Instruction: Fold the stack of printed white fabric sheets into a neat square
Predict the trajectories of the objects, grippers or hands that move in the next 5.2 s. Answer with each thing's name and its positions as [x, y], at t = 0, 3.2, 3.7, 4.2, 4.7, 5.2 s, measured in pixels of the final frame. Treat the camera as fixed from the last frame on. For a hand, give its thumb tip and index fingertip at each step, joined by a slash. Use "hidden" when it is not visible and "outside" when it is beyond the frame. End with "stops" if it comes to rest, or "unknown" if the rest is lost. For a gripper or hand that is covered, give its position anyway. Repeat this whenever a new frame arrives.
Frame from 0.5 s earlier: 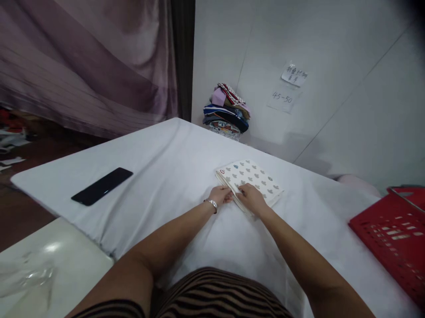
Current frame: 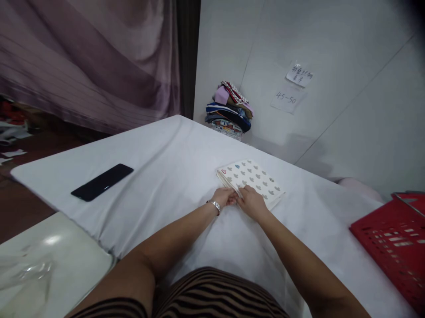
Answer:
right hand: [237, 197]/[239, 195] [248, 178]/[249, 172] [253, 180]/[254, 174] [250, 209]/[247, 197] [255, 204]/[253, 207] [256, 203]/[255, 208]

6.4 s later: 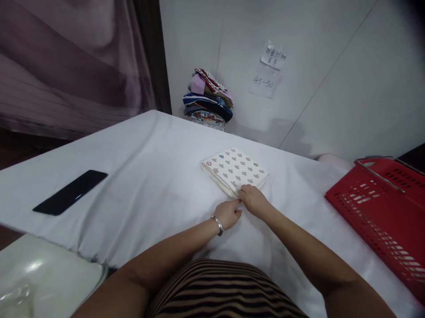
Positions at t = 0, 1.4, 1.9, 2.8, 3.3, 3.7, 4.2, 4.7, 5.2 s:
left hand: [240, 210]/[243, 203] [243, 199]/[242, 202] [239, 195]/[240, 196] [229, 181]/[230, 184] [227, 184]/[226, 189] [226, 182]/[225, 187] [227, 180]/[225, 186] [226, 178]/[226, 186] [226, 182]/[225, 188]
right hand: [242, 196]/[242, 198] [243, 198]/[237, 194] [247, 195]/[240, 188] [246, 196]/[240, 190] [244, 200]/[234, 190] [238, 202]/[232, 194] [228, 172]/[228, 163] [229, 175]/[230, 166] [215, 165]/[216, 157]

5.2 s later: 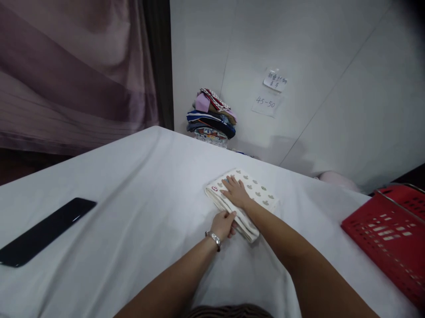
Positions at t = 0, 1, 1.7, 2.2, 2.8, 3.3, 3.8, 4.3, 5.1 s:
left hand: [235, 212]/[234, 220] [218, 190]/[205, 185] [237, 191]/[237, 181] [249, 217]/[247, 205] [271, 225]/[267, 219] [273, 228]/[271, 228] [268, 235]/[271, 230] [236, 228]/[241, 224] [232, 237]/[239, 225]
right hand: [221, 191]/[222, 180] [262, 189]/[264, 193] [272, 209]/[268, 216] [278, 212]/[272, 218] [279, 227]/[276, 213] [277, 231]/[275, 215] [276, 228]/[275, 214] [276, 229]/[275, 214] [259, 231]/[255, 212]

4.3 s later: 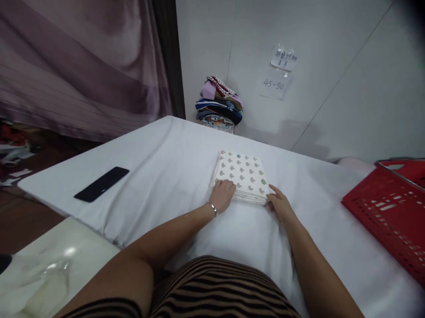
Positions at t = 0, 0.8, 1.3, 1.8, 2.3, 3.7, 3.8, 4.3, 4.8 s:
left hand: [231, 191]/[236, 189] [226, 196]/[232, 188] [214, 178]/[216, 175] [216, 176]/[216, 176] [216, 177]/[217, 180] [217, 180]/[218, 183] [216, 180]/[218, 183] [217, 179]/[217, 184] [216, 179]/[214, 175]
right hand: [267, 195]/[269, 185] [249, 193]/[247, 180] [243, 191]/[240, 185] [216, 172]/[221, 175] [217, 173]/[220, 175] [216, 158]/[217, 154] [216, 158]/[217, 154] [215, 159]/[219, 152] [250, 157]/[258, 154]

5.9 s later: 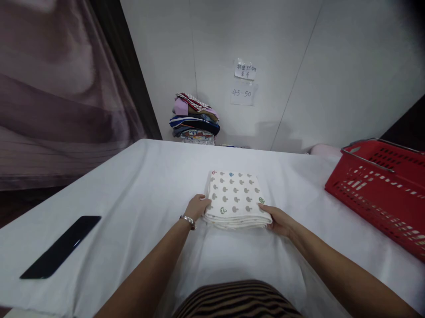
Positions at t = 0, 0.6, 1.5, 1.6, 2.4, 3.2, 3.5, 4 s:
stack of printed white fabric sheets: [236, 198] [238, 201] [215, 215] [214, 216] [215, 216] [215, 214] [214, 213] [206, 147]
right hand: [258, 206]/[254, 208] [261, 210]/[258, 212] [209, 182]/[205, 180] [205, 181]/[200, 179] [206, 178]/[205, 173] [209, 175]/[213, 173] [212, 173]/[213, 173] [233, 135]/[233, 129]

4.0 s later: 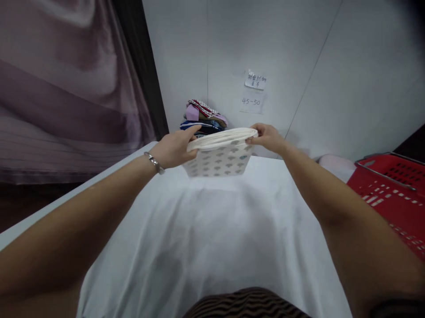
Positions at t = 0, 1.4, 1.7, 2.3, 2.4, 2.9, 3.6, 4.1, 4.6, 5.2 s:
stack of printed white fabric sheets: [220, 153] [224, 199] [223, 199] [224, 200] [224, 201] [221, 203] [221, 200] stops
left hand: [197, 154]/[202, 131] [214, 226]/[217, 218] [216, 225]/[218, 218] [215, 227]/[218, 218] [215, 227]/[219, 218] [199, 221]/[202, 219] [197, 204]/[196, 211] [194, 201]/[195, 212] [194, 206]/[197, 211] [194, 202]/[195, 205]
right hand: [247, 143]/[247, 137] [256, 221]/[249, 213] [257, 220]/[250, 212] [258, 221]/[252, 212] [259, 221]/[252, 213] [249, 218]/[242, 205] [196, 195]/[201, 200] [197, 196]/[197, 198] [194, 199]/[198, 201] [199, 197]/[199, 197]

